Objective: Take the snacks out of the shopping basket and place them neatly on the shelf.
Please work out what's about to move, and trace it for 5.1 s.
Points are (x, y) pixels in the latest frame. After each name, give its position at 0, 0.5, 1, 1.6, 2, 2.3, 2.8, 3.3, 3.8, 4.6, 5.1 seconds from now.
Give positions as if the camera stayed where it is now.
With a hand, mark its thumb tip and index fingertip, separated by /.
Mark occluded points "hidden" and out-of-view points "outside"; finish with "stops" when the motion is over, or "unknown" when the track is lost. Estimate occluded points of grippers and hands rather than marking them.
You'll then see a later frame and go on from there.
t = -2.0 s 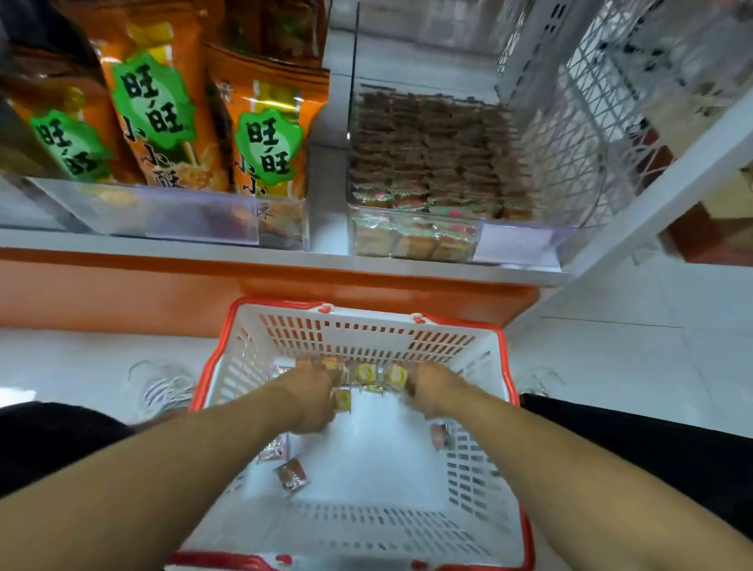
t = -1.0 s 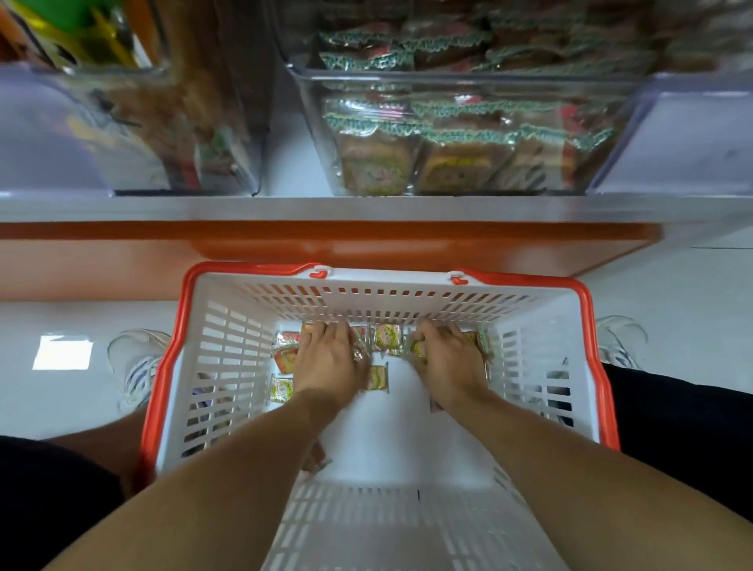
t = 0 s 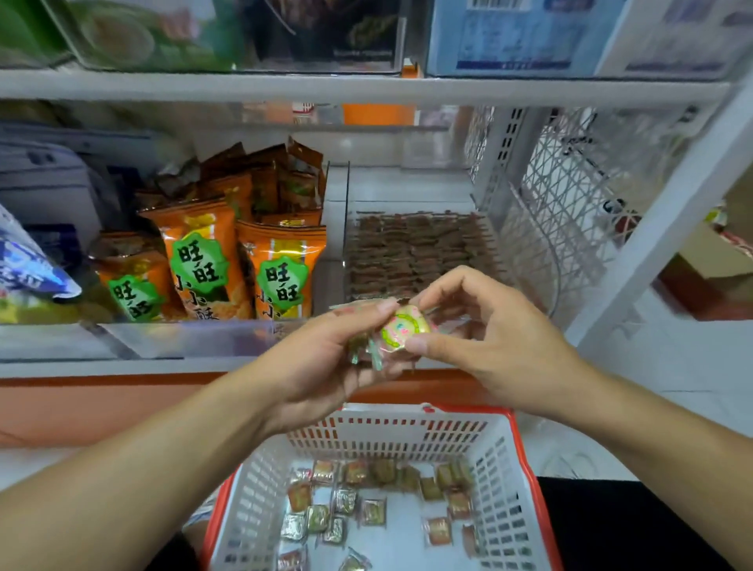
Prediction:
small wrapped snack: (445, 320) (514, 269) (504, 306) hidden hidden hidden hidden hidden hidden hidden hidden
bunch of small wrapped snacks: (391, 333) (408, 332) (406, 337) (404, 330) (404, 315) (403, 316) (401, 292) (382, 212) (364, 205) (364, 213) (364, 213)
left hand: (396, 305)/(416, 308) (419, 307)/(426, 310) (416, 311)/(426, 316) (401, 295)/(420, 311) (387, 298)/(407, 289) (376, 275)/(407, 283) (375, 270)/(400, 241) (404, 303)/(376, 237) (400, 308)/(386, 251) (396, 324)/(389, 281) (327, 530)/(333, 490)
right hand: (403, 341)/(418, 306) (528, 268)/(494, 249) (525, 296)/(491, 309) (481, 275)/(476, 270) (432, 318)/(421, 289) (423, 324)/(410, 300) (413, 305)/(380, 294) (384, 230)/(377, 205) (360, 213)/(366, 191) (366, 219)/(379, 186) (384, 425)/(371, 427)

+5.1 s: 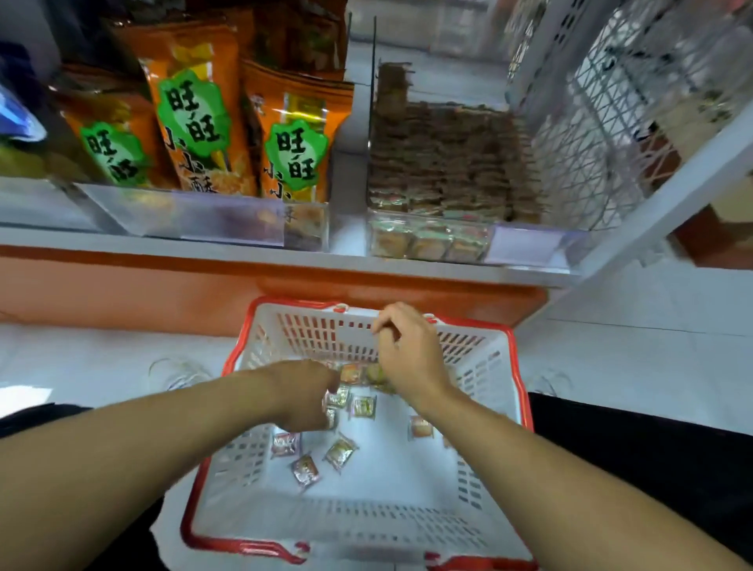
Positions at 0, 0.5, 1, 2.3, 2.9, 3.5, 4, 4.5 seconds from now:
bunch of small wrapped snacks: hidden (419, 389) (403, 401) (403, 277) (404, 303) (456, 234) (450, 119) (395, 111)
bunch of small wrapped snacks: hidden hidden (328, 387) (371, 326) (359, 364) (382, 260) (383, 164) (396, 178)
left hand: (328, 416)/(334, 383) (293, 425)/(304, 365) (318, 413)/(321, 381) (401, 332)/(420, 306) (369, 372)/(408, 359) (417, 267)/(421, 238) (420, 148)/(376, 92) (430, 154)/(377, 107)
right hand: (390, 329)/(378, 330) (422, 415)/(427, 372) (410, 422)/(401, 395) (429, 300)/(404, 241) (412, 329)/(370, 247) (466, 249)/(454, 211) (444, 139)/(441, 116) (409, 120)/(414, 101)

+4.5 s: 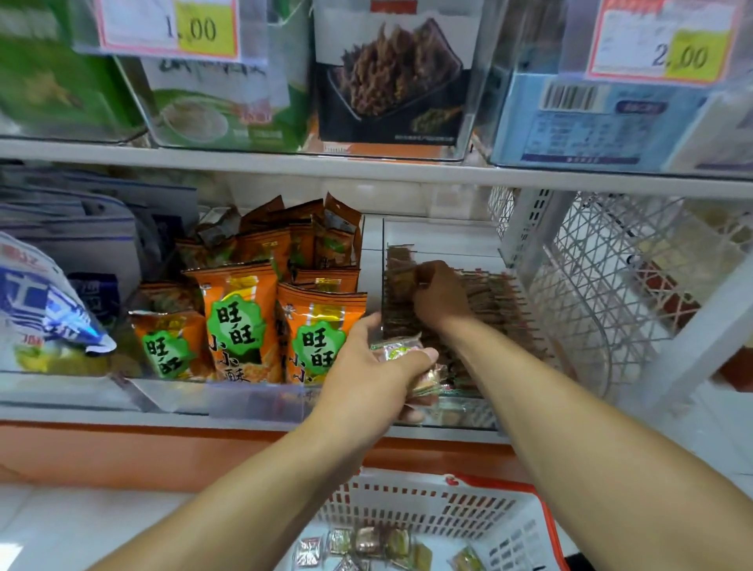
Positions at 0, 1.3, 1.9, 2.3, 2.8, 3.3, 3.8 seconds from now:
bunch of small wrapped snacks: (407, 365) (433, 369) (439, 369) (440, 371) (436, 378) (431, 320) (405, 302)
left hand: (436, 348)/(387, 303) (393, 383)/(404, 342) (414, 398)/(418, 346) (413, 394)/(417, 332) (426, 377)/(420, 346) (432, 366)/(397, 296) (432, 371)/(409, 297)
right hand: (416, 292)/(419, 274) (469, 373)/(468, 320) (471, 381)/(446, 359) (474, 399)/(457, 355) (452, 399)/(450, 361) (430, 332)/(430, 301) (413, 296)/(420, 267)

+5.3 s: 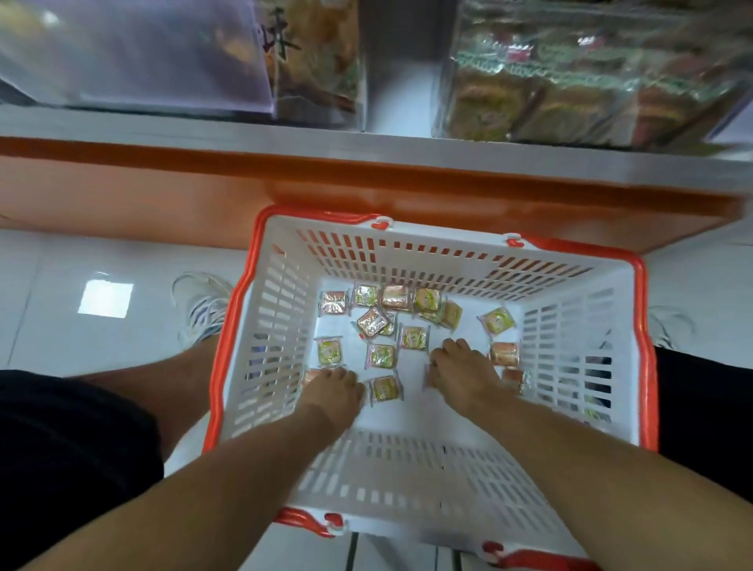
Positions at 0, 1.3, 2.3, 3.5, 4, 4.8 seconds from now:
bunch of small wrapped snacks: (433, 374) (397, 404) (454, 327) outside outside outside
bunch of small wrapped snacks: hidden (381, 359) (400, 338) outside outside outside
left hand: (349, 396)/(354, 381) (373, 378)/(384, 344) (432, 333)/(442, 327) unknown
right hand: (449, 378)/(438, 358) (405, 398)/(397, 382) (451, 375)/(453, 340) outside unknown

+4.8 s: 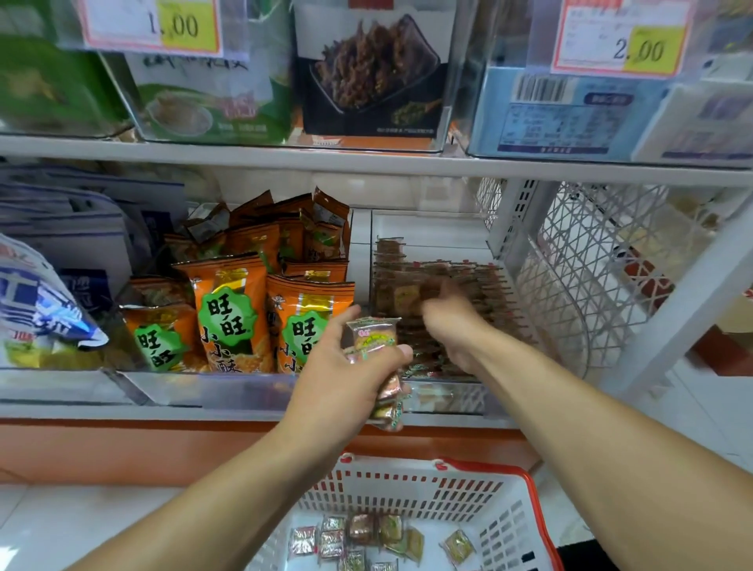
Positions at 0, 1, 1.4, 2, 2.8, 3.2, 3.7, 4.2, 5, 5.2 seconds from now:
bunch of small wrapped snacks: (407, 299) (389, 301) (392, 314) stops
bunch of small wrapped snacks: (379, 367) (373, 374) (386, 385) (416, 396) (428, 415) (445, 389) (438, 400) (432, 271) (410, 258) (409, 260)
left hand: (415, 344)/(363, 290) (348, 306)/(377, 325) (363, 324)/(399, 348) (423, 354)/(441, 366) (403, 382)/(441, 380) (402, 392)/(421, 340) (417, 354)/(434, 327) (440, 353)/(414, 293) (440, 359)/(422, 304) (439, 361)/(422, 305)
right hand: (408, 305)/(401, 295) (398, 289)/(399, 267) (392, 400)/(401, 342) (462, 375)/(443, 360) (451, 420)/(438, 361) (472, 402)/(447, 365) (429, 409)/(407, 354) (428, 278)/(432, 248) (410, 263)/(414, 241) (415, 265)/(413, 246)

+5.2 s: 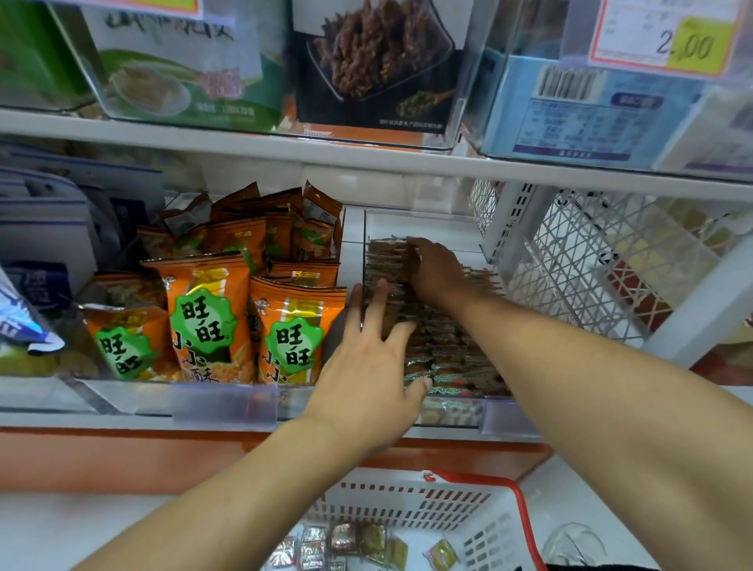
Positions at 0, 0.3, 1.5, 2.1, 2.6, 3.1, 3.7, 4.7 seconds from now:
bunch of small wrapped snacks: hidden hidden outside outside outside outside (447, 482) (452, 404)
bunch of small wrapped snacks: hidden hidden hidden outside outside outside (378, 489) (362, 397)
left hand: (433, 372)/(416, 311) (428, 396)/(418, 335) outside outside/(323, 567) outside/(329, 557) outside (415, 488)/(418, 487) (411, 406)/(386, 370)
right hand: (408, 267)/(407, 247) (422, 260)/(424, 232) outside outside outside outside (445, 501)/(441, 481) (463, 406)/(444, 403)

